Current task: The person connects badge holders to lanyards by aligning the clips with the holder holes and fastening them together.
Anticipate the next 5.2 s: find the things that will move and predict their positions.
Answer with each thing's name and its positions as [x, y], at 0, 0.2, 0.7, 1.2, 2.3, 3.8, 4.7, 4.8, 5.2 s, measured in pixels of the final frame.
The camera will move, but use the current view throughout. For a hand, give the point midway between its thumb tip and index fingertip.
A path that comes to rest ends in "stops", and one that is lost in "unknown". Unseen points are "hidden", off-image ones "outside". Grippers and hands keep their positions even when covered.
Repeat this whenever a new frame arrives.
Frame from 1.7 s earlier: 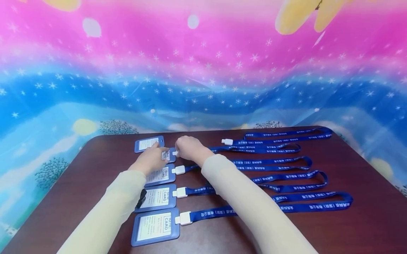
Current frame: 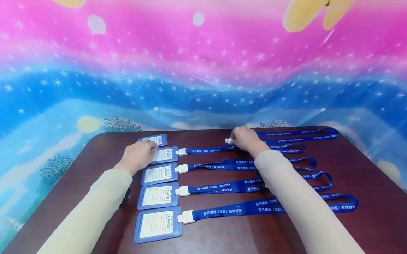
blue badge holder: [153, 140] [154, 140] [155, 141] [161, 141] [165, 140] stops
blue lanyard with white clip: [284, 137] [284, 137] [284, 137] [283, 137] [264, 137] [238, 136] stops
left hand: [158, 150] [157, 144] [156, 138] [161, 140] [170, 139] stops
right hand: [233, 143] [233, 143] [232, 142] [232, 141] [212, 140] [183, 136] stops

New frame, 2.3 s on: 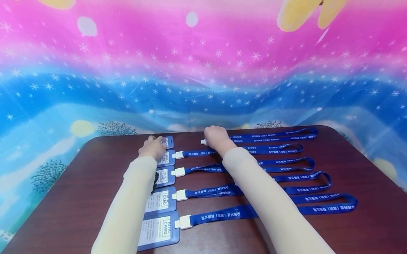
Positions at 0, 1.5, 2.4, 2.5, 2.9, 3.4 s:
blue lanyard with white clip: [261, 138] [234, 137] stops
right hand: [209, 141] [179, 139] [181, 140] [180, 139] stops

